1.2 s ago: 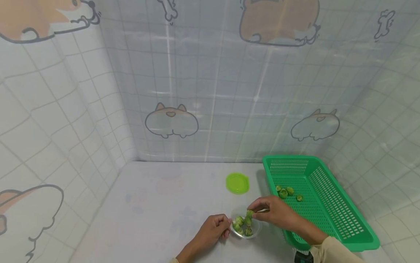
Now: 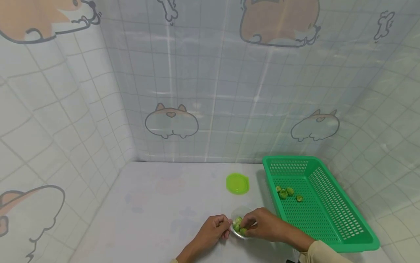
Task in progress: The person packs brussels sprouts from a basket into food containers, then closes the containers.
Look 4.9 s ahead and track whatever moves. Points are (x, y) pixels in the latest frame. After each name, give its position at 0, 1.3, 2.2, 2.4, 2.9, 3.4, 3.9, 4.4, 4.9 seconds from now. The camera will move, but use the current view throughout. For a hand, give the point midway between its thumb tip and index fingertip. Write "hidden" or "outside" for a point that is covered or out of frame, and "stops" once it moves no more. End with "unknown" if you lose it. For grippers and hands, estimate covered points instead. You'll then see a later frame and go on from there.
right hand: (237, 235) (244, 221) (262, 203) (268, 199) (282, 194) (294, 190) (297, 193) (294, 197) (295, 197)

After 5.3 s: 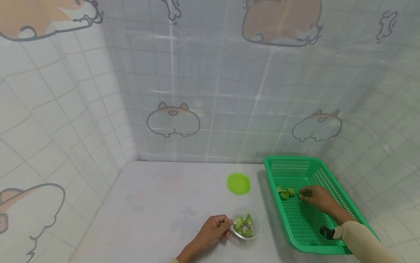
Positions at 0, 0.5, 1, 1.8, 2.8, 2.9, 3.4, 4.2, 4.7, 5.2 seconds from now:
small brussels sprout: (301, 197) (301, 195) (301, 194) (297, 192) (290, 190) (289, 190) (283, 191) (268, 199) (260, 202) (252, 206)
right hand: (296, 197) (296, 196) (297, 196) (293, 194) (287, 191) (286, 191) (280, 192) (264, 199) (256, 202) (248, 206)

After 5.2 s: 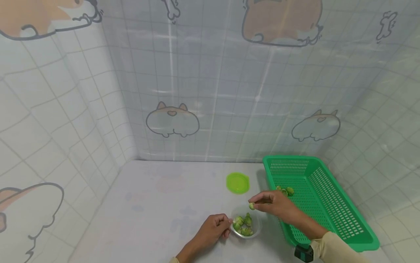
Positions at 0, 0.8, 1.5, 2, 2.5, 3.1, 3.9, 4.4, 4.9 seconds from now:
small brussels sprout: (252, 206) (242, 215) (237, 217) stops
right hand: (247, 206) (236, 216) (231, 219) (230, 219) (235, 217) (244, 211) (258, 201) (270, 193) (279, 188)

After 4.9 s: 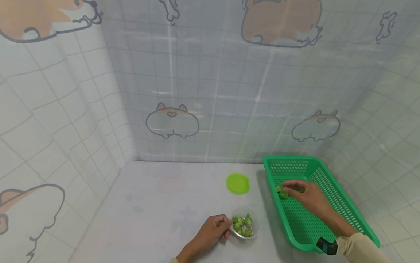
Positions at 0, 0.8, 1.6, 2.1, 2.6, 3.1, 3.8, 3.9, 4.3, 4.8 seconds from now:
right hand: (279, 189) (290, 190) (287, 191) (286, 191) (285, 192) (285, 193) (286, 192) (286, 192) (285, 190) (283, 190)

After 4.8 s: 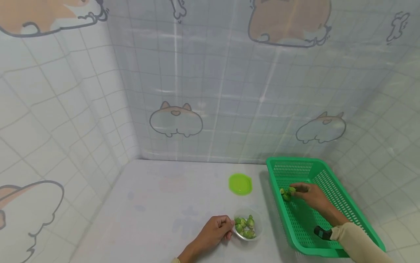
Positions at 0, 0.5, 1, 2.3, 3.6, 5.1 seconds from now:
green brussels sprout: (293, 190) (291, 190) (290, 192) (272, 199) (250, 220) (248, 223)
right hand: (287, 192) (287, 192) (287, 192) (267, 200) (244, 223) (240, 227)

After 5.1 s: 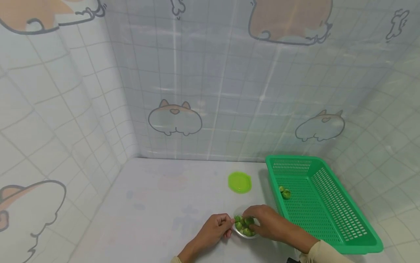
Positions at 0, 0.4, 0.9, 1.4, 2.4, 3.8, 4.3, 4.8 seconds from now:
right hand: (241, 225) (243, 223) (250, 217) (258, 207) (278, 189) (281, 194) (281, 194) (284, 193)

